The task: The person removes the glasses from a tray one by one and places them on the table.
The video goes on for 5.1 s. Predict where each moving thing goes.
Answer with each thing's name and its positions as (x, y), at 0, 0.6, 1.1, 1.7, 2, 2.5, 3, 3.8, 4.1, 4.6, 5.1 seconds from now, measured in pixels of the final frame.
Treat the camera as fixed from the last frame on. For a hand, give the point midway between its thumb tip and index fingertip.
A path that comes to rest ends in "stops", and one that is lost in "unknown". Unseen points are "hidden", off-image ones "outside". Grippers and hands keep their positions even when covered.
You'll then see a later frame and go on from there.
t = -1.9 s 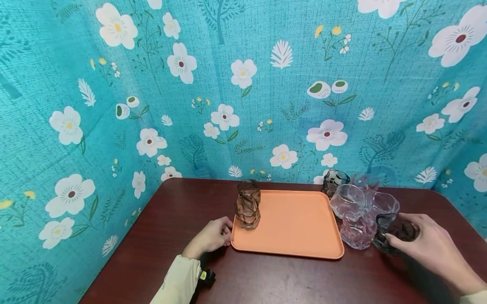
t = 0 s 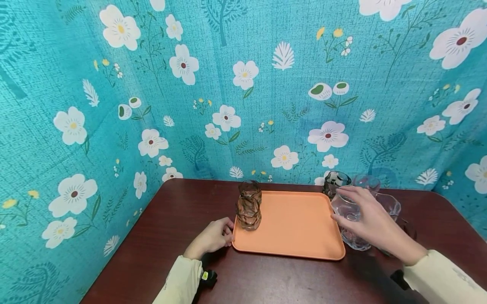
smoky gray patterned glass: (250, 193) (250, 193) (250, 193) (250, 193) (249, 193) (249, 193) (249, 193) (257, 194) (260, 194) (269, 194) (290, 198)
right hand: (338, 204) (308, 189) (284, 187) (255, 186) (251, 187) (249, 186) (250, 185) (260, 187) (263, 188) (271, 188) (291, 192)

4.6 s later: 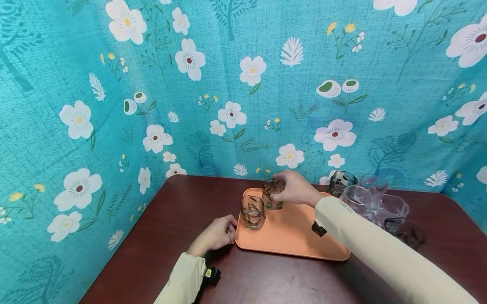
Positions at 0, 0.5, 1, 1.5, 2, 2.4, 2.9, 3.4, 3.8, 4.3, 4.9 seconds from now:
smoky gray patterned glass: (274, 193) (296, 198) (332, 222) (366, 254) (386, 272) (384, 268) (381, 264) (383, 264) (380, 270) stops
right hand: (276, 187) (297, 192) (330, 214) (361, 247) (383, 264) (382, 261) (378, 257) (378, 255) (368, 242) (338, 225) (307, 217)

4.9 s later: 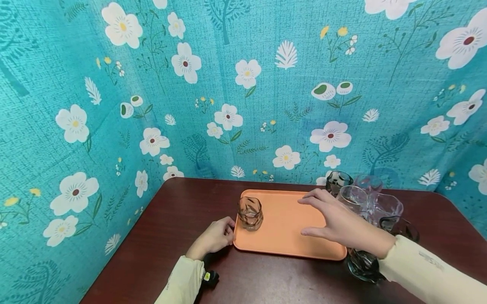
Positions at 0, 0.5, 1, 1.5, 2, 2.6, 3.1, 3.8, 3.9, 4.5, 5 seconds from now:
smoky gray patterned glass: (250, 214) (250, 214) (250, 213) (250, 213) (250, 213) (252, 212) (265, 207) (305, 199) (313, 200) (357, 211) (409, 233)
right hand: (303, 217) (274, 209) (249, 201) (246, 205) (252, 209) (254, 209) (267, 203) (307, 193) (314, 193) (362, 203) (418, 227)

